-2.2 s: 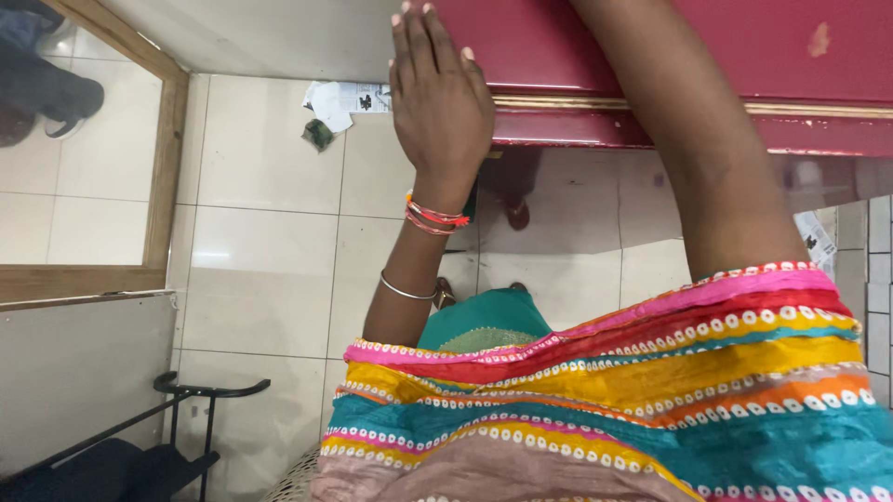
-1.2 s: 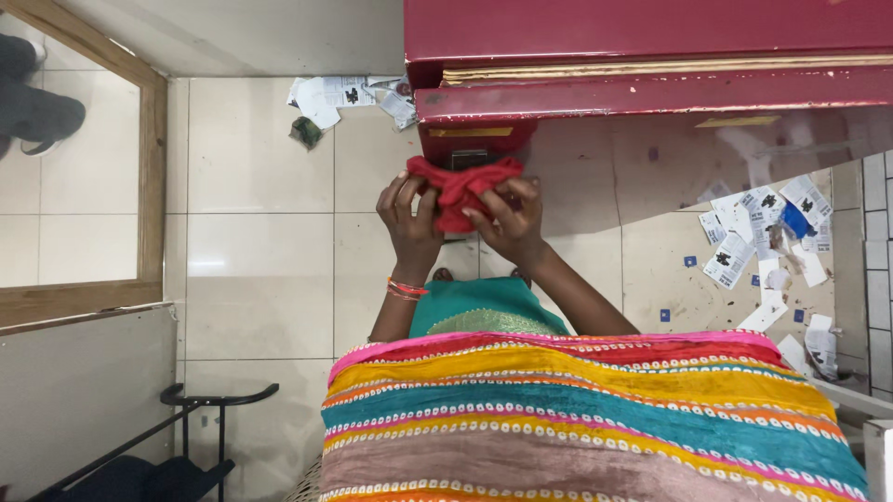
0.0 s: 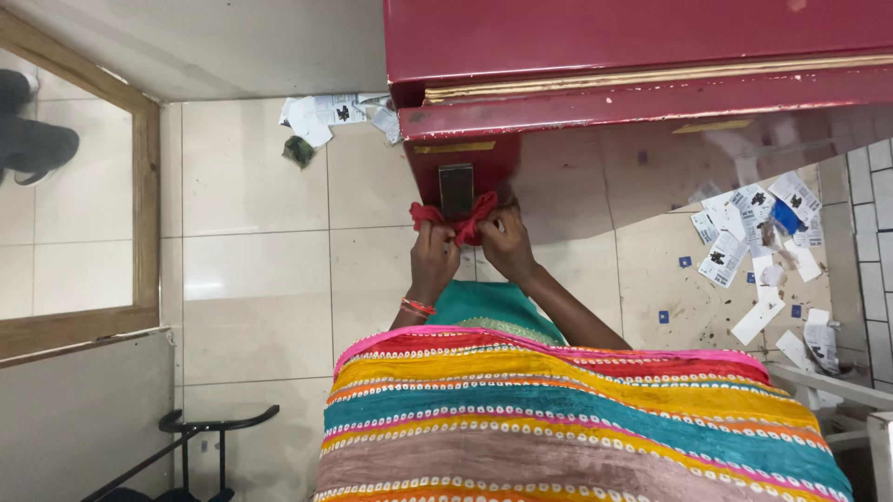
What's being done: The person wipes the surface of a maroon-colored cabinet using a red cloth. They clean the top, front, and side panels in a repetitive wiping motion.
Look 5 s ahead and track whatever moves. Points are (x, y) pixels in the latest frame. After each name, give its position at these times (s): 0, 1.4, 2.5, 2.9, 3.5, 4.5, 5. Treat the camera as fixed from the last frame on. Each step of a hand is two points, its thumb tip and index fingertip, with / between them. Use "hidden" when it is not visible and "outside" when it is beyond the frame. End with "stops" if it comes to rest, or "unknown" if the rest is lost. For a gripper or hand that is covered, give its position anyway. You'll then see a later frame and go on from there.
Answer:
red cloth: (456, 223) (582, 146) (653, 148) (669, 138) (660, 144) (669, 136) (617, 186)
left hand: (454, 236)/(450, 229) (557, 191)/(568, 163) (646, 184)/(664, 158) (647, 174)/(668, 149) (656, 183)/(681, 166) (606, 174)/(624, 149) (578, 211)/(598, 187)
right hand: (486, 228)/(481, 223) (645, 159)/(649, 152) (742, 155)/(770, 159) (755, 171)/(786, 164) (710, 163)/(724, 171) (688, 153)/(691, 140) (647, 200)/(647, 186)

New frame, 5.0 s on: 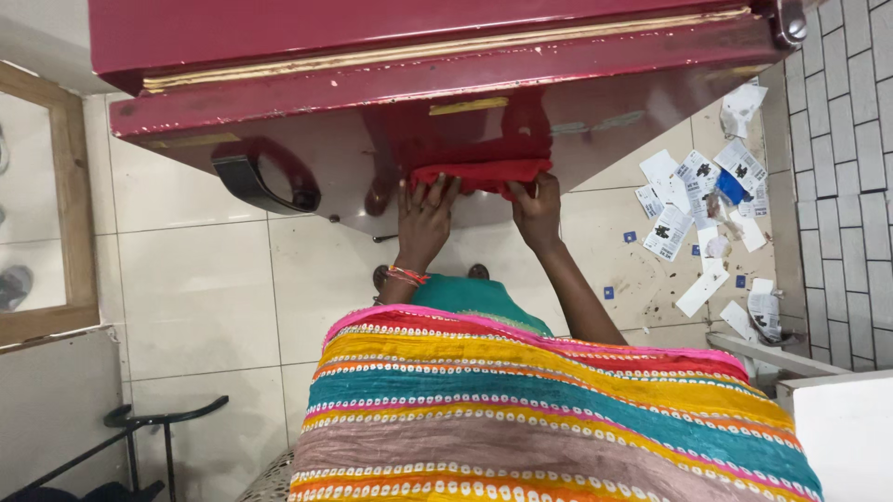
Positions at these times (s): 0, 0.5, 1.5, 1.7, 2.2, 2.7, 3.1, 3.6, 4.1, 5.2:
red cloth: (481, 174) (600, 98) (691, 84) (645, 124) (576, 172) (704, 56) (601, 155) (645, 88) (550, 156) (471, 124)
left hand: (447, 201)/(458, 176) (534, 150)/(567, 123) (626, 132)/(673, 110) (589, 154)/(638, 137) (532, 206)/(569, 180) (633, 125)/(668, 86) (532, 187)/(572, 161) (584, 138)/(597, 102) (505, 179)/(526, 159) (469, 160)/(456, 131)
right hand: (515, 188)/(509, 174) (639, 117)/(645, 101) (740, 101)/(761, 87) (698, 137)/(716, 122) (605, 172)/(624, 169) (744, 75)/(783, 55) (635, 153)/(651, 142) (689, 112)/(712, 87) (587, 165)/(594, 150) (516, 161)/(527, 123)

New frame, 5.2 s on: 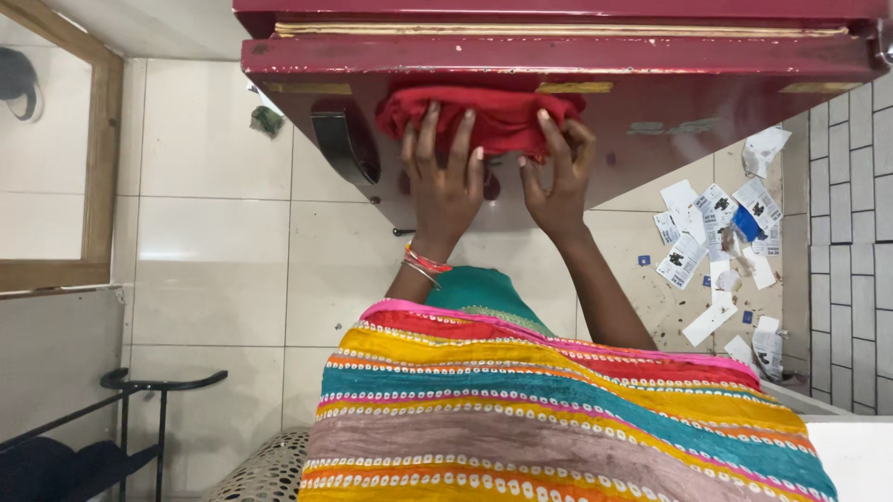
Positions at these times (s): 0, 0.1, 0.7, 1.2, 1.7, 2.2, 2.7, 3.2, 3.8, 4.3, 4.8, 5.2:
red cloth: (481, 117) (465, 96) (439, 158) (380, 75) (329, 123) (371, 164) (445, 172) (403, 184) (370, 142) (324, 132) (350, 171) (341, 147)
left hand: (475, 153)/(465, 120) (476, 137)/(459, 102) (456, 184)/(429, 157) (414, 109)/(385, 65) (352, 140)/(307, 117) (382, 177)/(355, 158) (433, 187)/(406, 166) (388, 188)/(365, 168) (330, 155)/(303, 125) (294, 137)/(257, 112) (352, 167)/(328, 155) (322, 160)/(289, 137)
right hand: (522, 161)/(537, 123) (508, 158)/(523, 115) (470, 180)/(454, 160) (445, 136)/(448, 103) (373, 148)/(347, 118) (384, 189)/(368, 180) (470, 185)/(462, 173) (432, 202)/(421, 184) (434, 169)/(414, 145) (378, 160)/(362, 144) (366, 202)/(355, 190) (378, 174)/(370, 162)

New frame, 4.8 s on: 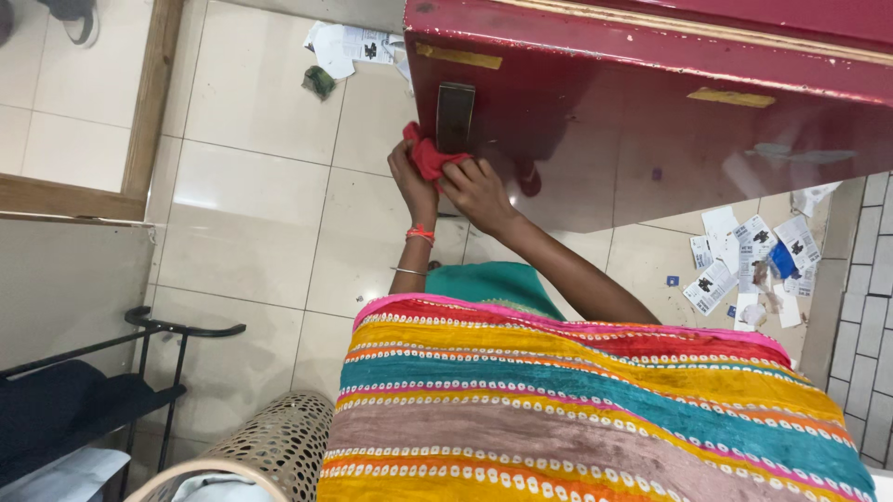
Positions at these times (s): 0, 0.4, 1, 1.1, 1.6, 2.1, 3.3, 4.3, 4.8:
red cloth: (433, 156) (444, 131) (458, 157) (460, 176) (563, 124) (531, 140) (579, 151) (669, 151) (753, 113)
left hand: (430, 152)/(409, 137) (423, 142)/(395, 114) (465, 186)/(472, 162) (467, 202)/(471, 177) (556, 157)/(530, 116) (542, 157)/(492, 132) (556, 190)/(553, 155) (620, 179)/(644, 143) (669, 154)/(715, 125)
right hand: (448, 190)/(441, 176) (473, 163)/(471, 150) (506, 182)/(500, 177) (504, 190)/(497, 184) (596, 160)/(608, 144) (581, 172)/(567, 153) (598, 162)/(615, 153) (692, 172)/(719, 150) (771, 136)/(798, 124)

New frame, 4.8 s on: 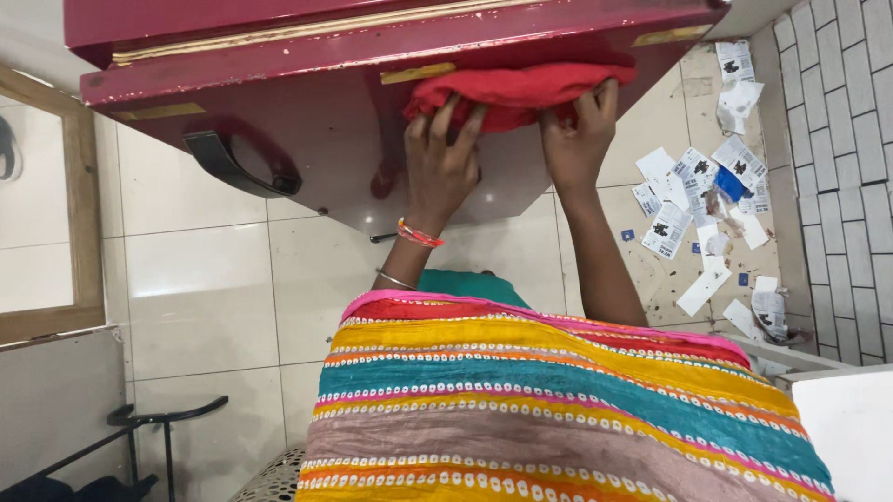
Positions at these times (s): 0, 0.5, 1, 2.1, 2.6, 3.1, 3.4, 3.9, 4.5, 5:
red cloth: (516, 89) (530, 111) (588, 43) (580, 54) (527, 154) (585, 42) (514, 128) (511, 61) (453, 146) (391, 56)
left hand: (463, 145)/(479, 110) (485, 161)/(500, 120) (545, 104)/(581, 59) (531, 117)/(553, 79) (494, 200)/(506, 165) (532, 109)/(556, 71) (486, 164)/(495, 143) (466, 124)/(468, 85) (432, 179)/(427, 149) (377, 82)/(345, 38)
right hand: (546, 105)/(561, 88) (561, 121)/(581, 106) (634, 44)/(700, 3) (615, 64)/(667, 37) (554, 160)/(570, 139) (617, 62)/(648, 40) (554, 135)/(556, 118) (561, 83)/(569, 65) (496, 149)/(491, 130) (438, 70)/(433, 22)

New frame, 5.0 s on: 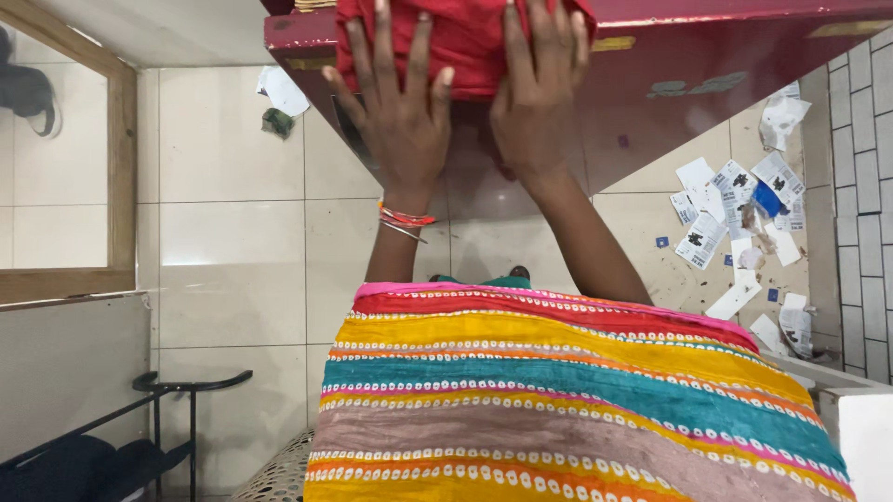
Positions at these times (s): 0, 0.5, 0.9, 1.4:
red cloth: (465, 42) (419, 34) (629, 34) (716, 30)
left hand: (446, 68)/(420, 21) (398, 50)/(363, 7) (615, 61)/(591, 1) (702, 75)/(680, 2)
right hand: (510, 59)/(514, 9) (447, 35)/outside (680, 23)/outside (769, 18)/outside

